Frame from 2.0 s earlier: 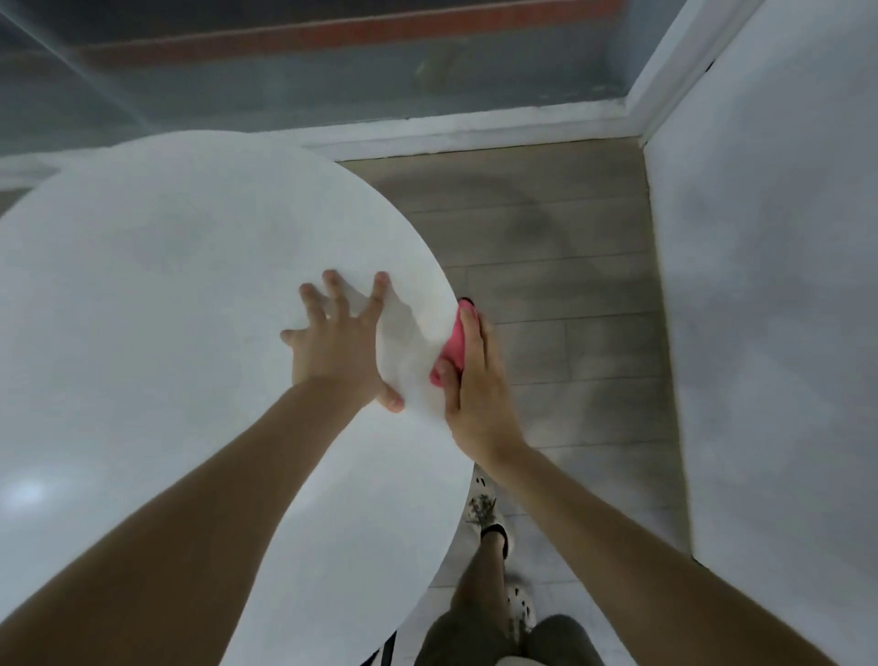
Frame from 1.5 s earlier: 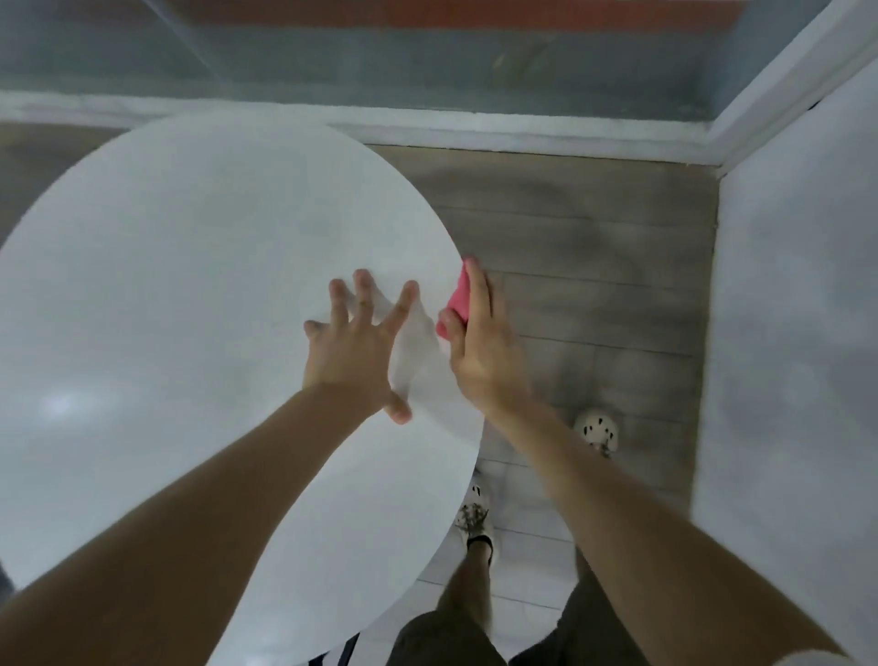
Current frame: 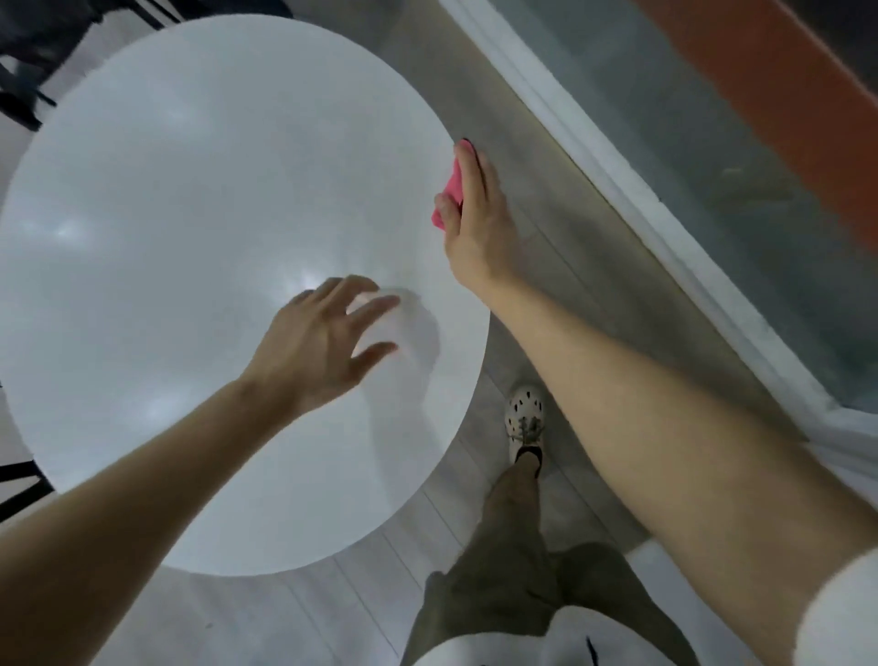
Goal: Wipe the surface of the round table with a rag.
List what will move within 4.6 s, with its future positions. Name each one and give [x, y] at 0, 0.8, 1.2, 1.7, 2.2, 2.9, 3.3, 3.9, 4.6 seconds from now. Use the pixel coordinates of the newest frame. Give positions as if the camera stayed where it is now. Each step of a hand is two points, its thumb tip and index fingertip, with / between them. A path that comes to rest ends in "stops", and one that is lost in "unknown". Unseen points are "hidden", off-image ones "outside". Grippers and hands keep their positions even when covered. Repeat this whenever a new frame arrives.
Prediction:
pink rag with black trim: [451, 188] [462, 175] [386, 82] [321, 49] [251, 29] [275, 34] [148, 56] [113, 70] [77, 98]
left hand: [394, 343]/[395, 292] [351, 136]/[317, 115] [353, 142]/[315, 117] [355, 139]/[313, 119] [359, 147]/[314, 117] [280, 125]/[260, 125] [108, 121]/[88, 146] [133, 135]/[102, 153] [142, 137]/[114, 160]
right hand: [445, 196]/[467, 152] [446, 190]/[459, 136] [383, 91]/[383, 48] [319, 55]/[304, 12] [251, 33]/[226, 7] [274, 47]/[239, 11] [150, 59]/[113, 46] [118, 77]/[81, 74] [90, 99]/[44, 115]

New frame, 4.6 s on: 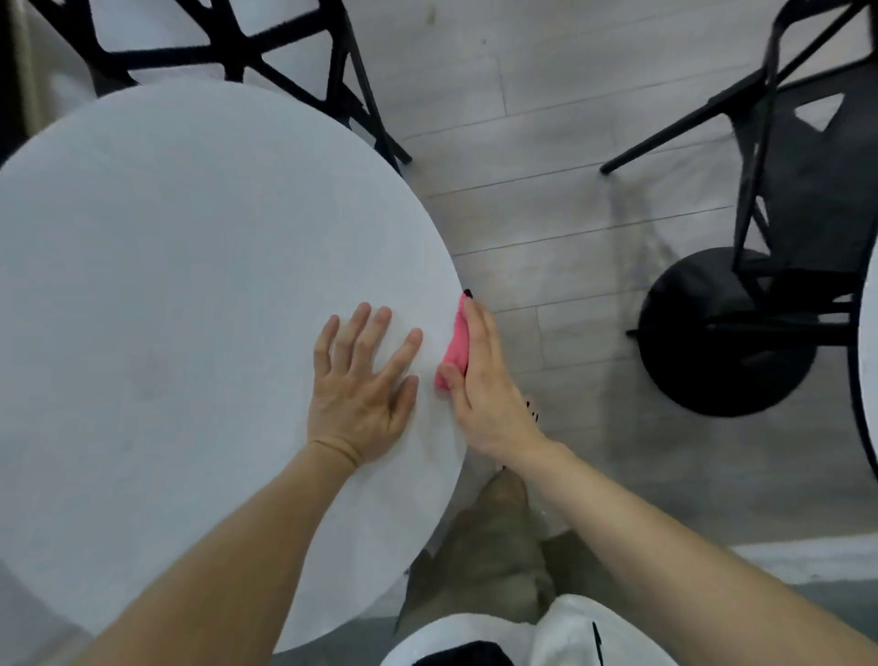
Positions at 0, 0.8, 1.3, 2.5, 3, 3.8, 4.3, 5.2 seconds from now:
pink rag with black trim: [457, 343] [303, 132] [188, 102] [62, 159] outside [31, 164] outside [52, 311]
left hand: [408, 370]/[407, 325] [254, 170]/[215, 152] [262, 179]/[220, 161] [121, 192]/[92, 204] [124, 186]/[93, 209] [126, 189]/[86, 211] [121, 191]/[88, 220] [148, 149]/[154, 177]
right hand: [445, 359]/[466, 293] [304, 145]/[293, 92] [187, 102]/[163, 76] [64, 161]/[28, 155] outside [36, 165]/outside outside [56, 284]/[63, 337]

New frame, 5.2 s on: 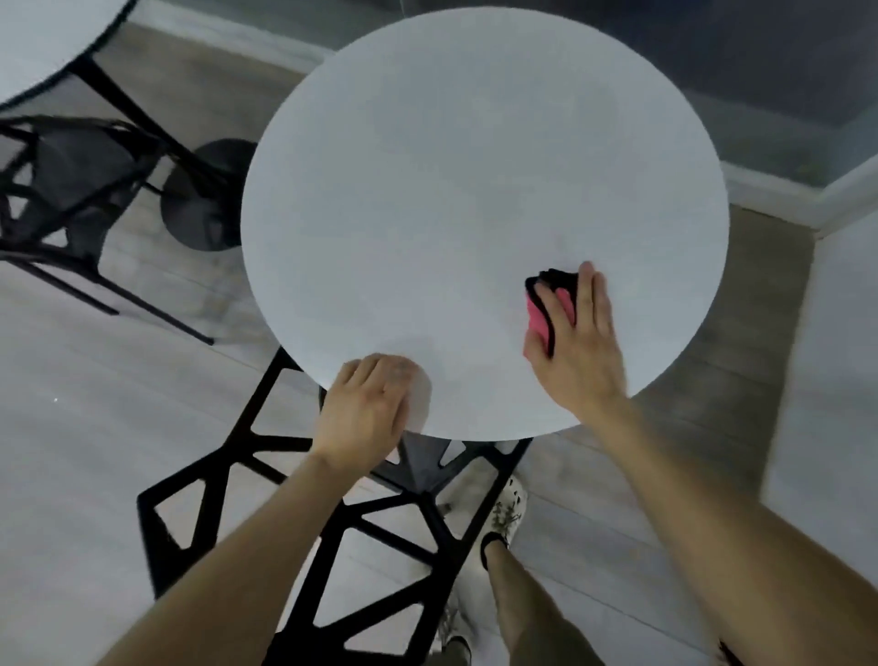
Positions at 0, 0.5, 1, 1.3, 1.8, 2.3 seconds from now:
pink rag with black trim: [551, 308] [464, 374] [442, 419] [276, 433] [184, 502] [237, 440]
left hand: [398, 391]/[407, 367] [335, 475]/[311, 512] [357, 450]/[354, 409] [248, 450]/[273, 393] [152, 510]/[178, 488] [204, 359]/[216, 343]
right hand: [536, 328]/[552, 282] [463, 397]/[449, 354] [432, 410]/[438, 349] [311, 458]/[302, 366] [212, 527]/[224, 543] [294, 481]/[321, 480]

